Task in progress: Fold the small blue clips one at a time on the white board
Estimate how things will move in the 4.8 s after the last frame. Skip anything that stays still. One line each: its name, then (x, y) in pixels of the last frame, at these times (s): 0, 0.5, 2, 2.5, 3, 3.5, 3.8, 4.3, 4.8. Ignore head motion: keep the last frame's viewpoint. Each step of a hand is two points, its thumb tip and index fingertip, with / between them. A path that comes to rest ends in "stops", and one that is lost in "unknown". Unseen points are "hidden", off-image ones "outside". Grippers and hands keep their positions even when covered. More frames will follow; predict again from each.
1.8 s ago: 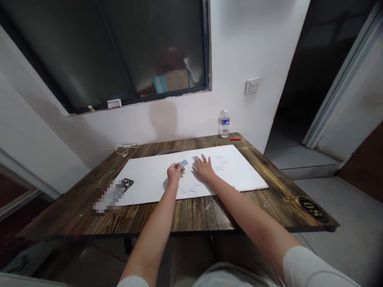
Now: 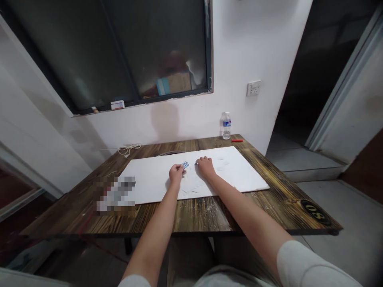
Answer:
stack of small blue-and-white clips: (186, 165) (186, 165) (187, 166) (187, 166) (187, 166) (189, 168) (191, 169) (190, 169) (193, 167)
left hand: (184, 165)/(183, 166) (185, 164)/(183, 166) (185, 166)/(184, 166) (185, 166)/(184, 166) (185, 166)/(184, 167) (188, 167)/(187, 168) (190, 169)/(190, 169) (188, 169)/(187, 169) (194, 169)/(192, 169)

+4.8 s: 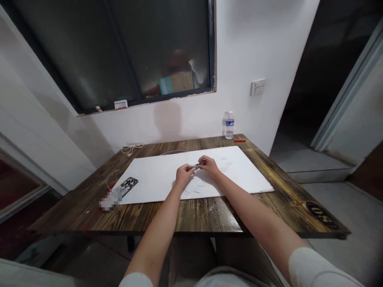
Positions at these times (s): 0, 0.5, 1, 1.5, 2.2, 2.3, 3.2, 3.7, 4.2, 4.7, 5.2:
stack of small blue-and-white clips: (196, 167) (194, 165) (195, 166) (199, 159) (194, 165) (194, 164) (185, 164) (186, 163) (191, 165) (191, 165) (188, 163)
left hand: (196, 169)/(194, 168) (193, 165)/(192, 164) (194, 165)/(193, 165) (167, 160)/(182, 151) (197, 166)/(196, 167) (194, 165)/(193, 166) (186, 163)/(185, 165) (187, 164)/(185, 165) (193, 165)/(191, 164) (192, 164)/(191, 164) (187, 163)/(187, 163)
right hand: (196, 166)/(199, 163) (196, 164)/(196, 160) (196, 165)/(196, 164) (202, 158)/(202, 157) (196, 165)/(196, 163) (196, 163)/(195, 162) (196, 171)/(192, 170) (195, 169)/(193, 170) (197, 167)/(195, 168) (196, 165)/(190, 164) (196, 172)/(195, 169)

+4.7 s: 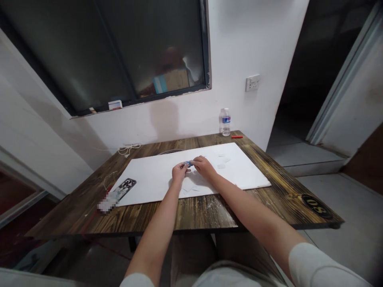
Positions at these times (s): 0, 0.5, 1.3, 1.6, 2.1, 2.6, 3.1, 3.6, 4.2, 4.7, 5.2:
small blue-and-white clip: hidden (195, 168) (195, 163) (193, 160) (194, 160) hidden hidden hidden hidden hidden hidden
small blue-and-white clip: hidden hidden hidden hidden hidden hidden hidden (195, 178) (199, 174) (196, 165) hidden
right hand: (193, 163)/(187, 163) (194, 171)/(192, 168) (194, 166)/(193, 166) (193, 164)/(191, 164) (194, 164)/(192, 156) (193, 165)/(191, 160) (192, 166)/(190, 161) (193, 179)/(193, 175) (200, 180)/(198, 177) (194, 164)/(195, 165) (192, 165)/(190, 167)

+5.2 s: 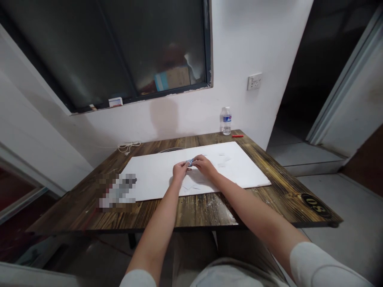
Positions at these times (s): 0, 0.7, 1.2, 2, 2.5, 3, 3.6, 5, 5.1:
small blue-and-white clip: hidden (195, 179) (199, 176) hidden hidden hidden (193, 166) (196, 164) (196, 163)
right hand: (193, 164)/(191, 166) (192, 174)/(194, 173) (201, 184)/(198, 178) (198, 169)/(197, 169) (197, 171)/(195, 171) unknown

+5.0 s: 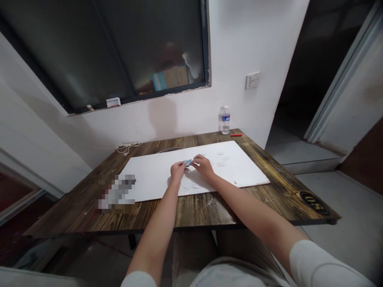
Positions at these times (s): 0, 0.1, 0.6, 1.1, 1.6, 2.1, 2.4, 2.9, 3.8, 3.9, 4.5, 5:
small blue-and-white clip: (186, 188) (186, 188) (186, 188) (186, 188) (186, 185) (186, 176) (189, 170) (194, 160) hidden hidden hidden hidden
left hand: (187, 162)/(187, 163) (188, 162)/(188, 162) (188, 160)/(188, 161) (180, 158)/(180, 160) (181, 159)/(181, 160) (181, 159)/(181, 160) (182, 159)/(181, 161) (182, 159)/(182, 160) (191, 162)/(191, 163) (191, 161)/(190, 162) (188, 159)/(187, 160) (185, 160)/(185, 160)
right hand: (192, 163)/(190, 165) (193, 162)/(190, 164) (191, 163)/(187, 165) (189, 192)/(183, 184) (186, 188)/(183, 183) (185, 178)/(185, 176) (187, 173)/(186, 171) (191, 164)/(193, 161) (194, 162)/(192, 162) (194, 161)/(191, 162) (190, 166)/(186, 162) (197, 152)/(196, 155)

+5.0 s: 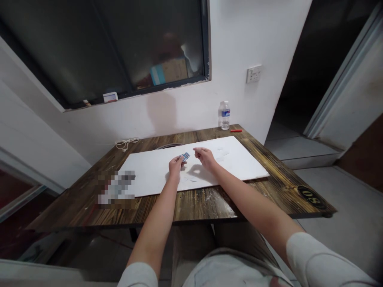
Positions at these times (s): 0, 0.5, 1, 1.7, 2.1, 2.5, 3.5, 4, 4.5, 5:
right hand: (196, 148)/(195, 150) (226, 135)/(227, 139) (215, 148)/(214, 146) (199, 161)/(200, 153) (202, 159)/(201, 157) (204, 158)/(203, 159) (205, 160)/(203, 160) (203, 159)/(203, 160) (203, 159)/(203, 160) (206, 158)/(202, 156)

